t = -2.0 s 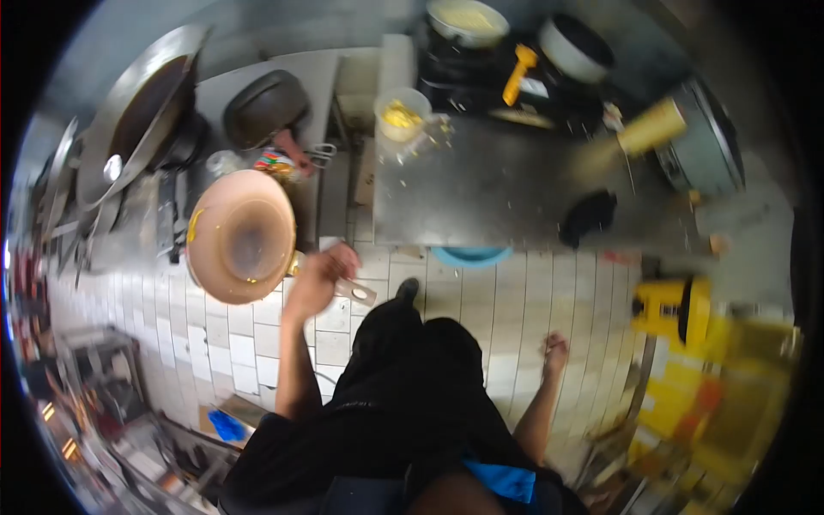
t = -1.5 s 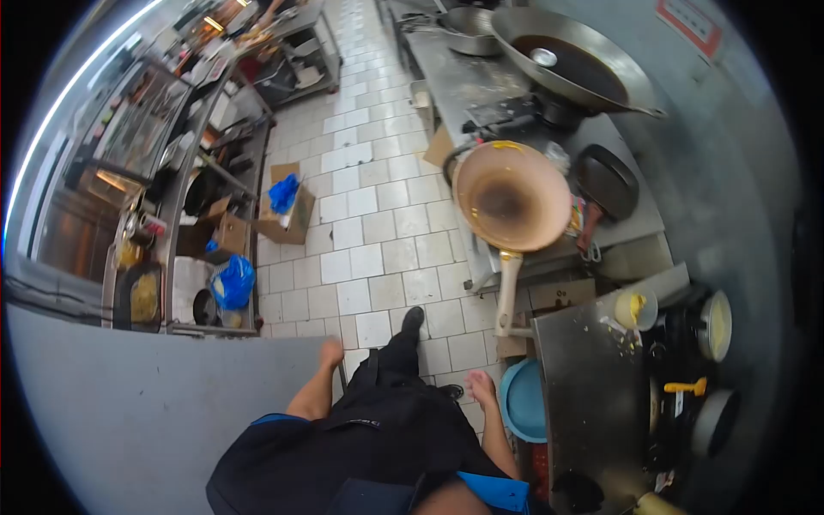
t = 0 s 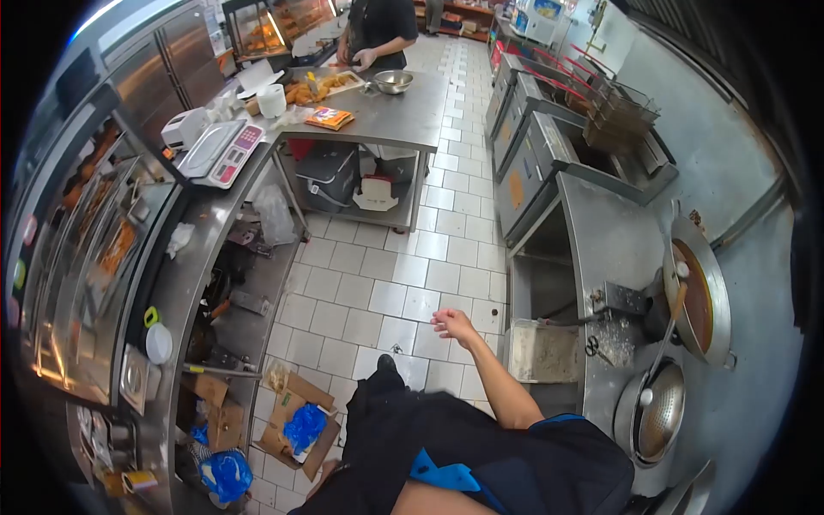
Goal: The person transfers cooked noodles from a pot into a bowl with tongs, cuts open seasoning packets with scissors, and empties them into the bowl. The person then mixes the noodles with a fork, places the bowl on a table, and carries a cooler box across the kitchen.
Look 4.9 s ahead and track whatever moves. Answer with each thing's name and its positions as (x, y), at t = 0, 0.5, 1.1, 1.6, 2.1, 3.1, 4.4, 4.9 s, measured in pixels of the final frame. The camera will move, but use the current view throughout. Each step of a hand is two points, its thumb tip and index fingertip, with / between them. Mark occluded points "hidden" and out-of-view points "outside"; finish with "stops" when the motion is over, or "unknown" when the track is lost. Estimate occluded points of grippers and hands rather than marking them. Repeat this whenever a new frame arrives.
stainless steel mixing bowl: (393, 81) (393, 81) (385, 87) (345, 126) (301, 127) (215, 142) (194, 145) (194, 145)
metal tongs: hidden (389, 73) (389, 73) (389, 73) (318, 131) (202, 136) stops
white round takeaway tub: (272, 100) (272, 100) (272, 100) (272, 100) (272, 100) (271, 105) (272, 120) (264, 105)
brown seasoned noodles: hidden (396, 74) (385, 81) (349, 119) (297, 123) (221, 141) (201, 147) (201, 147)
left hand: (339, 457)/(338, 465) (330, 252)/(331, 254) (354, 196)/(355, 202) (337, 137)/(332, 147) (291, 139)/(288, 149) (193, 149)/(199, 154) (265, 106)/(268, 106) (248, 98)/(253, 100)
right hand: (437, 312)/(433, 313) (409, 134)/(407, 139) (402, 91)/(400, 96) (369, 110)/(372, 115) (334, 119)/(325, 116) (270, 88)/(272, 88) (273, 81)/(277, 79) (270, 88)/(275, 90)

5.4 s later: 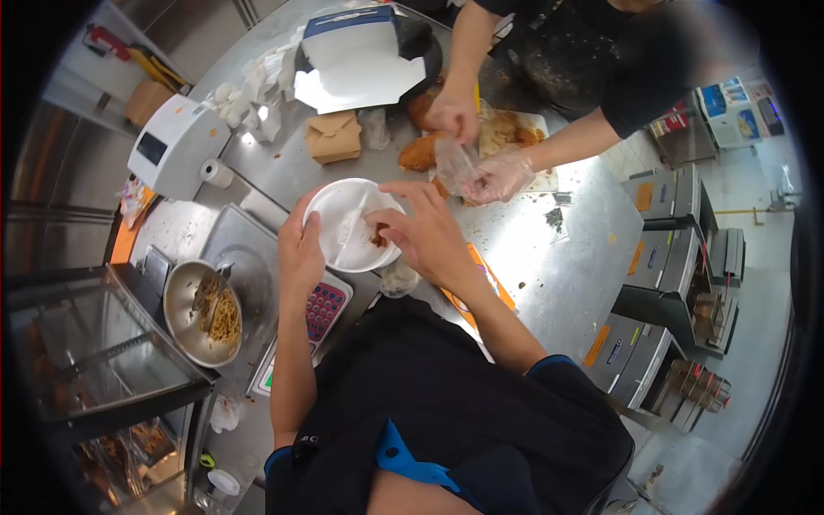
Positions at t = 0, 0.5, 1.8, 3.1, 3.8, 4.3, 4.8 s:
stainless steel mixing bowl: (203, 313) (203, 313) (203, 313) (208, 307) (206, 281) (272, 181) (302, 171)
metal tongs: (216, 291) (216, 291) (216, 291) (211, 288) (276, 266) (312, 215) (357, 175)
white round takeaway tub: (354, 227) (339, 224) (370, 231) stops
white round divided insert tray: (354, 224) (337, 219) (380, 193) (285, 169) stops
brown seasoned noodles: (219, 313) (219, 313) (219, 313) (220, 306) (204, 293) (279, 205) (303, 202)
left hand: (316, 211)/(329, 192) (302, 223)/(306, 200) (344, 232)/(322, 197) (197, 346)/(188, 339) (188, 320)/(170, 308) (228, 232)/(205, 218) (255, 223)/(244, 213)
right hand: (387, 224)/(386, 205) (364, 222)/(361, 212) (414, 215)/(412, 186) (231, 293)/(230, 271) (266, 272)/(272, 252) (345, 255)/(350, 220) (392, 225)/(391, 189)

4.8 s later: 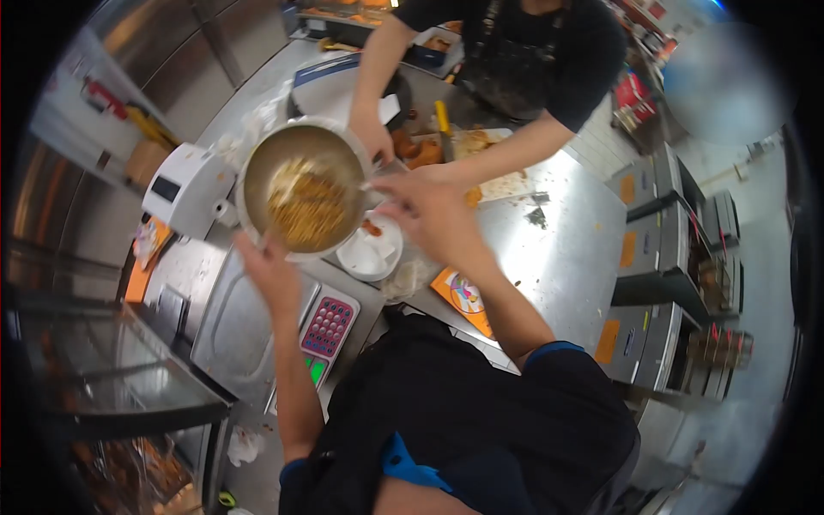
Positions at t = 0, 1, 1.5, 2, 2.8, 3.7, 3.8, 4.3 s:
stainless steel mixing bowl: (305, 188) (379, 135) (386, 132) (394, 133) (240, 353) outside outside outside
metal tongs: (350, 189) (425, 147) (415, 158) (417, 172) (301, 304) outside stops
brown seasoned noodles: (308, 210) (397, 161) (402, 168) (401, 174) (380, 183) hidden hidden hidden
left hand: (267, 232)/(257, 226) (351, 170)/(346, 172) (355, 166)/(350, 170) (360, 166)/(360, 166) (262, 400)/(249, 403) outside outside outside
right hand: (380, 210)/(376, 182) (452, 159)/(454, 141) (452, 169)/(454, 153) (445, 172)/(450, 157) (377, 289)/(366, 269) outside outside outside

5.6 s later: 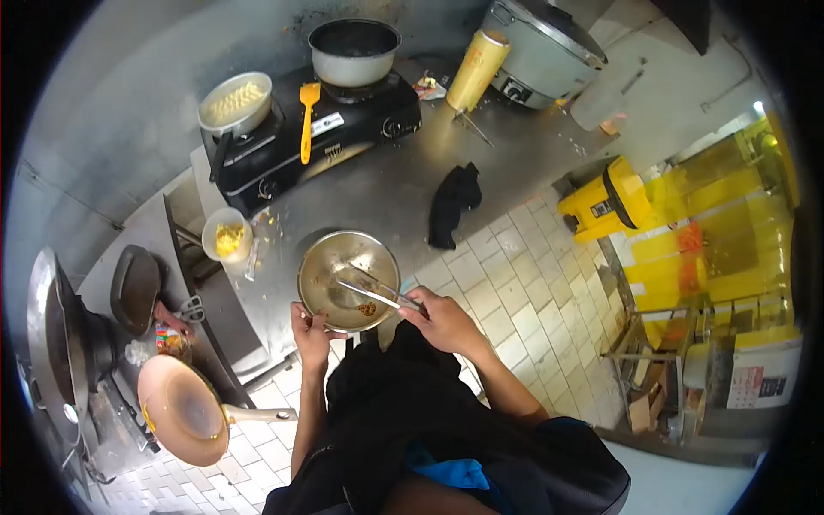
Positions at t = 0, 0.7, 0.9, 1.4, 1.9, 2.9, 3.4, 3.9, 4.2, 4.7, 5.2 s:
stainless steel mixing bowl: (349, 281) (342, 240) (342, 240) (342, 240) (342, 240) (342, 240) (342, 240) (330, 230) (288, 211) (176, 163) (198, 107)
metal tongs: (380, 290) (245, 99) (243, 101) (252, 91) (236, 99) (254, 86) (243, 96) (236, 97) (246, 74) (249, 49) (237, 48)
pale boiled noodles: (237, 99) (226, 100) (226, 105) (222, 102) (211, 113) (235, 102) (231, 98) (211, 107) (217, 86) (221, 65) outside
left hand: (320, 307)/(313, 308) (349, 382)/(351, 383) (394, 395)/(394, 396) (344, 364)/(346, 372) (369, 384)/(375, 395) (268, 187)/(265, 203) (294, 219)/(287, 228) (289, 244)/(282, 230) (250, 239)/(240, 224) (136, 208)/(138, 197) (168, 130)/(160, 131)
right hand: (401, 308)/(410, 295) (250, 95)/(261, 83) (246, 93)/(255, 84) (257, 87)/(283, 75) (238, 102)/(249, 96) (261, 83)/(276, 68) (241, 98)/(261, 87) (238, 98)/(248, 96) (247, 76)/(257, 77) (250, 46)/(262, 44) outside

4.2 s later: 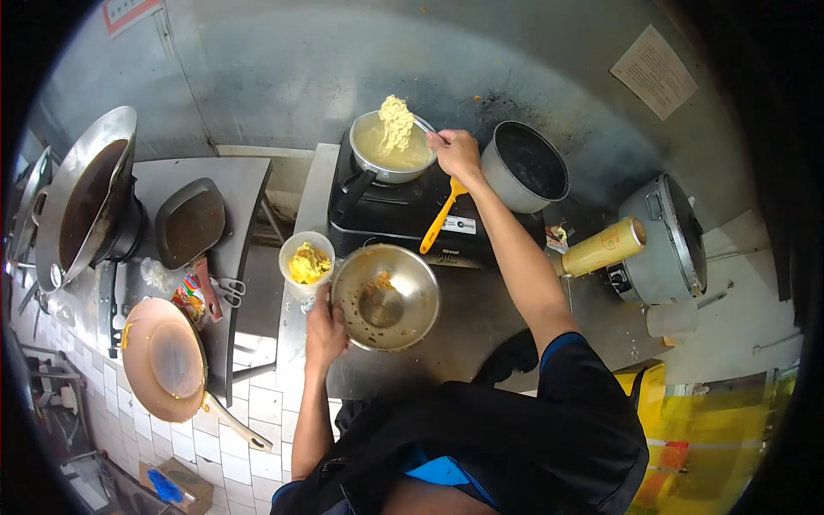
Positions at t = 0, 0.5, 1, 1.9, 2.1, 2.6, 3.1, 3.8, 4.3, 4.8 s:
stainless steel mixing bowl: (385, 297) (317, 193) (368, 133) (361, 138) (344, 142) (268, 171) (275, 177) (276, 180) (313, 152) (361, 133)
metal tongs: (426, 127) (447, 107) (441, 101) (425, 85) (453, 69) (405, 150) (413, 124) (391, 145) (439, 80) (427, 120)
pale boiled noodles: (395, 121) (414, 107) outside (363, 156) (347, 159) (275, 188) (281, 195) (282, 197) (314, 170) (360, 146)
left hand: (337, 302)/(336, 279) (247, 203)/(255, 188) (324, 132)/(314, 120) (309, 152)/(306, 145) (292, 158)/(289, 150) (222, 205)/(220, 196) (227, 208)/(225, 198) (229, 212)/(227, 202) (267, 173)/(262, 166) (314, 145)/(302, 135)
right hand: (427, 132)/(434, 139) (452, 108)/(461, 112) outside/(506, 1) (447, 94)/(455, 67) (475, 77)/(495, 67) (413, 147)/(433, 144) (424, 130)/(430, 137) (401, 145)/(413, 149) (449, 85)/(455, 96) (434, 127)/(450, 113)

